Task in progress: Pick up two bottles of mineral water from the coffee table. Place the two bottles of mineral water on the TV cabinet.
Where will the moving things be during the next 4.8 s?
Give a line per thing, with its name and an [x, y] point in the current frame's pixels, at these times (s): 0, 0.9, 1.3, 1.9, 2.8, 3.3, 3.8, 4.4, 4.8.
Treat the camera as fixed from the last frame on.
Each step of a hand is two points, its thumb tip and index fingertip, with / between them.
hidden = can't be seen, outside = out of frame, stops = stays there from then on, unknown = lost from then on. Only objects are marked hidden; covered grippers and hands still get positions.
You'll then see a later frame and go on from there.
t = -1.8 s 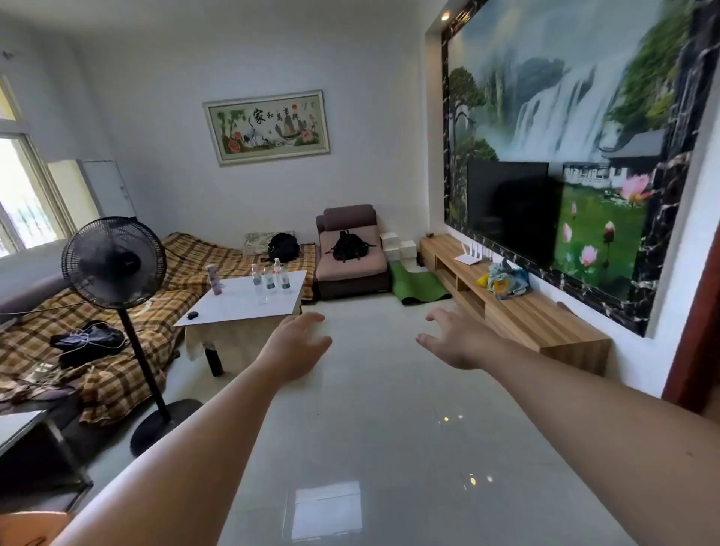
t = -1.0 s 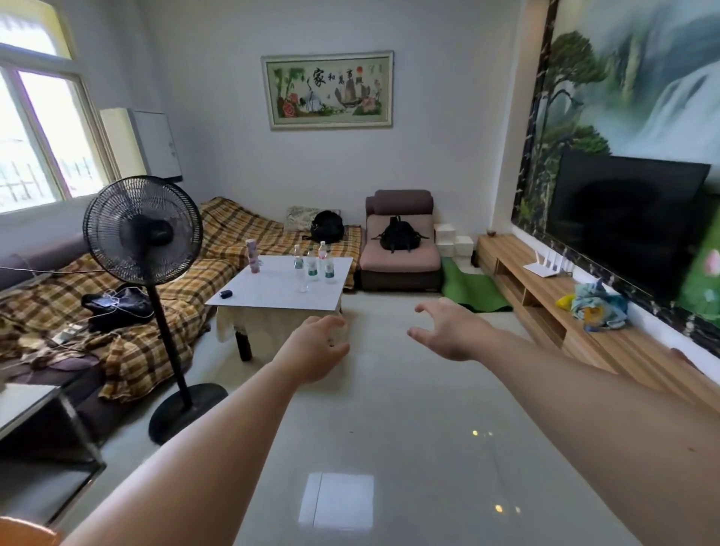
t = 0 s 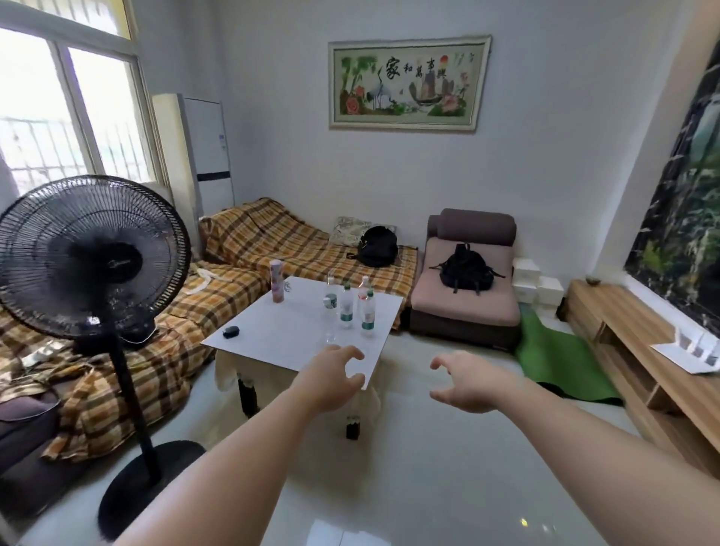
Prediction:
green-capped water bottle: [347, 308] [347, 308] [347, 308] [347, 308] [346, 307] [353, 313] [381, 294] [538, 287] [640, 350]
green-capped water bottle: [368, 314] [368, 314] [368, 314] [368, 314] [368, 316] [369, 303] [403, 283] [574, 287] [671, 372]
left hand: [363, 374]/[364, 356] [371, 275]/[370, 270] [380, 267]/[378, 263] [349, 279]/[346, 278] [352, 289]/[348, 286] [356, 288]/[355, 288] [390, 273]/[390, 271] [537, 268]/[543, 269] [641, 318]/[649, 318]
right hand: [426, 390]/[430, 365] [411, 271]/[410, 264] [411, 257]/[408, 252] [374, 272]/[371, 270] [373, 298]/[367, 299] [370, 284]/[368, 284] [409, 265]/[408, 264] [575, 272]/[577, 269] [671, 344]/[670, 340]

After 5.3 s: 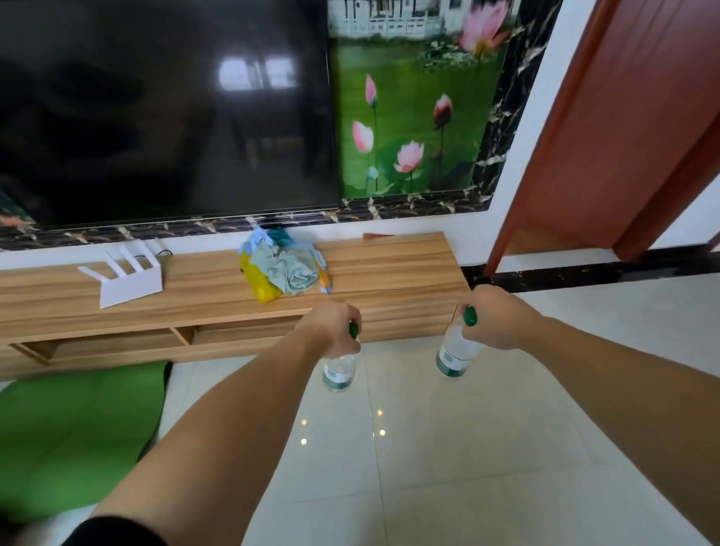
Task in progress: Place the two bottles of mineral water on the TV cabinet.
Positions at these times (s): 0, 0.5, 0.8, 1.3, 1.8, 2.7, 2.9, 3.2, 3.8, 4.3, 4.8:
green-capped water bottle: [341, 362] [353, 293] [356, 251] [371, 225] [400, 214] [397, 237] [399, 234] [399, 231] [397, 226] hidden hidden
green-capped water bottle: [459, 343] [424, 287] [417, 245] [439, 226] [452, 217] [439, 253] [433, 252] [426, 241] stops
left hand: [355, 345]/[357, 332] [363, 269]/[364, 263] [358, 239]/[360, 233] [375, 213]/[376, 208] [398, 203]/[400, 201] [397, 231]/[398, 229] [398, 228]/[399, 227] [397, 226]/[398, 226] [398, 222]/[395, 215] [417, 202]/[416, 196] [509, 157]/[512, 158]
right hand: [467, 329]/[464, 322] [424, 259]/[426, 255] [421, 228]/[418, 222] [440, 204]/[440, 198] [454, 201]/[451, 196] [441, 234]/[440, 230] [437, 231]/[435, 228] [428, 226]/[428, 222] [427, 228]/[427, 219] [441, 206]/[447, 199] [535, 156]/[548, 147]

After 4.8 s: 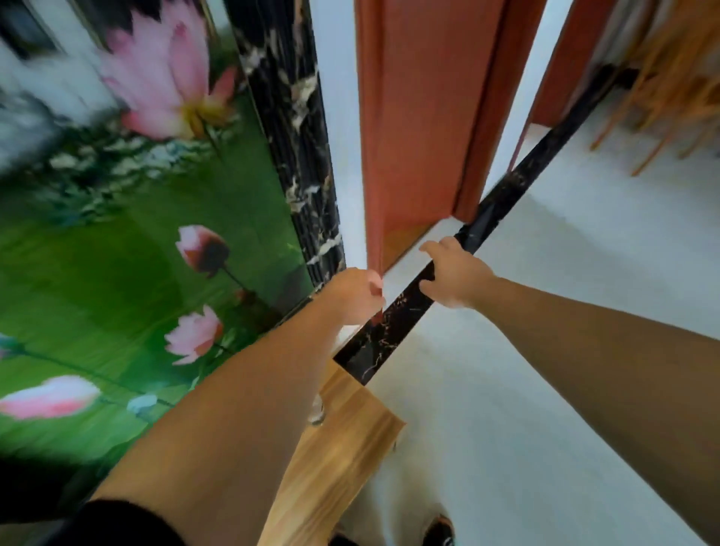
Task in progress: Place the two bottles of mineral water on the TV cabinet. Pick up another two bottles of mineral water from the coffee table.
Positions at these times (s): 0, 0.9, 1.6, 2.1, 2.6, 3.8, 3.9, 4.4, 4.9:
left hand: [380, 297]/[381, 286] outside unknown
right hand: [420, 279]/[423, 246] outside unknown

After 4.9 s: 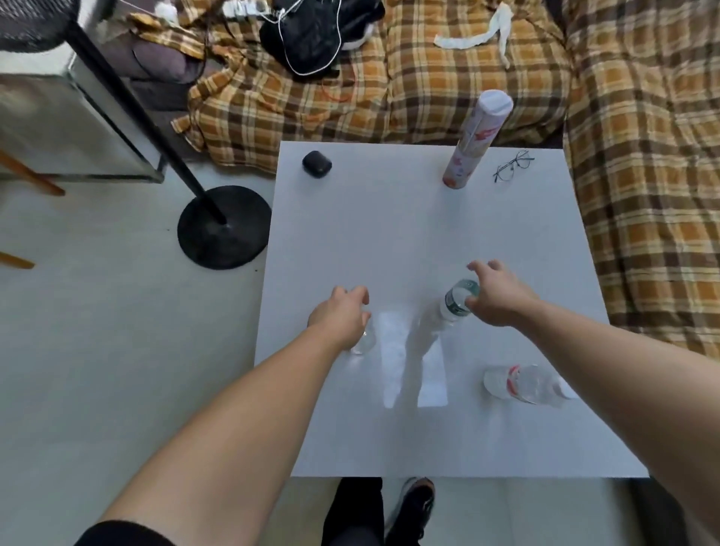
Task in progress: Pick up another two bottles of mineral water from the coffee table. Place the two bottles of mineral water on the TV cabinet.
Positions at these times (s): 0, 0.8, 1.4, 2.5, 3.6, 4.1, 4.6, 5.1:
clear unlabelled bottle with white cap: [362, 334] [367, 335] [334, 357] outside hidden hidden hidden hidden
water bottle with dark green label and white-green cap: [459, 301] [444, 342] [442, 339] outside hidden hidden hidden hidden
left hand: [366, 307]/[361, 301] [367, 336]/[357, 314] [323, 331]/[289, 322] unknown
right hand: [469, 298]/[470, 266] [464, 356]/[456, 343] [424, 328]/[453, 316] unknown

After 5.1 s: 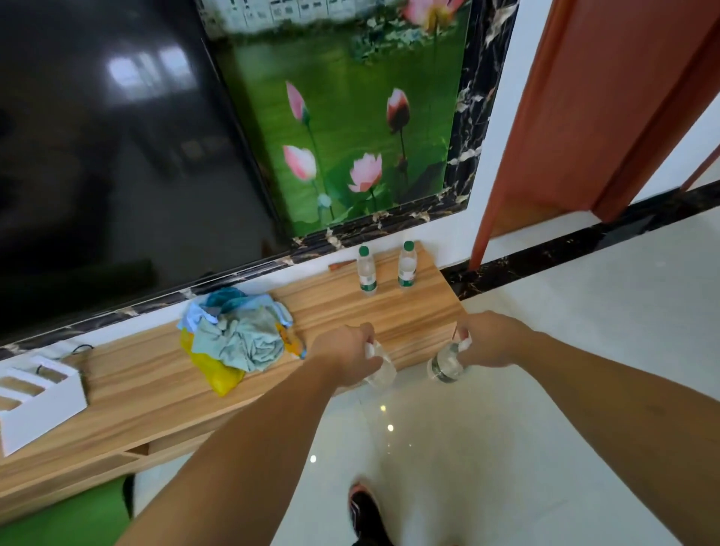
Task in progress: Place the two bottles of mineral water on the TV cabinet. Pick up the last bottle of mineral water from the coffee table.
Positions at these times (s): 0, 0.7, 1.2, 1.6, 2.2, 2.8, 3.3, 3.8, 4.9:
clear unlabelled bottle with white cap: [379, 366] [357, 277] [350, 301] [353, 290] [353, 301] [350, 297] [351, 299] [351, 299] hidden
water bottle with dark green label and white-green cap: [449, 361] [408, 269] [405, 276] [392, 272] [393, 286] [391, 278] [394, 280] [394, 280] hidden
left hand: [381, 357]/[368, 340] [358, 266]/[349, 257] [354, 273]/[343, 272] [355, 280]/[346, 275] [354, 284]/[346, 282] [343, 278]/[341, 274] [351, 198]/[348, 197] [362, 203]/[356, 200] unknown
right hand: [459, 354]/[464, 344] [410, 259]/[413, 247] [394, 251]/[396, 246] [388, 261]/[391, 254] [384, 270]/[388, 265] [385, 259]/[387, 252] [394, 192]/[391, 182] [399, 186]/[388, 176] outside

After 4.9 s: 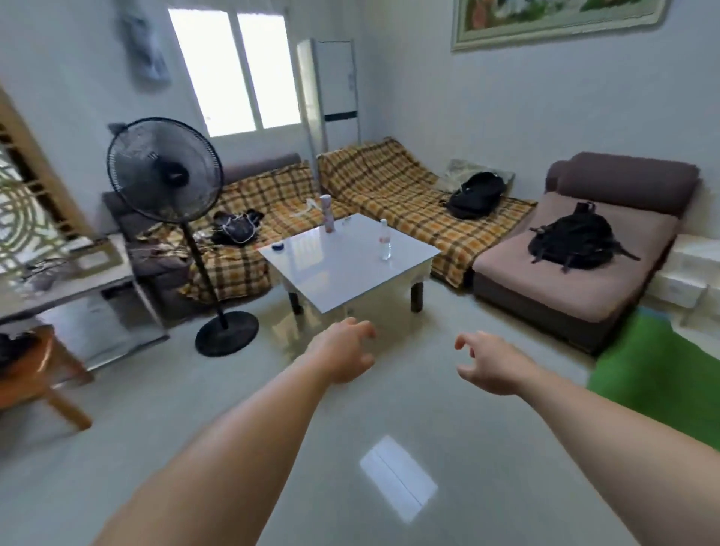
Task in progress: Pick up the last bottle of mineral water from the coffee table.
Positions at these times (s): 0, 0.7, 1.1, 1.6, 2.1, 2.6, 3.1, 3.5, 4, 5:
water bottle with red label and white cap: [385, 241] [385, 241] [385, 241] [385, 241] [385, 241] [385, 241] [381, 242] [377, 244] [375, 248] [462, 304]
left hand: [371, 352]/[374, 333] [277, 327]/[277, 315] [313, 294]/[316, 285] [335, 246]/[336, 242] [344, 218]/[344, 214] [343, 208]/[342, 207] [352, 215]/[352, 215] [350, 220]/[350, 221] [345, 217]/[345, 217] [438, 247]/[449, 246]
right hand: [455, 365]/[456, 345] [350, 317]/[354, 305] [353, 281]/[359, 272] [373, 248]/[377, 243] [371, 226]/[373, 224] [371, 214]/[373, 212] [380, 221]/[380, 220] [374, 224]/[375, 226] [374, 223]/[376, 225] [458, 262]/[466, 264]

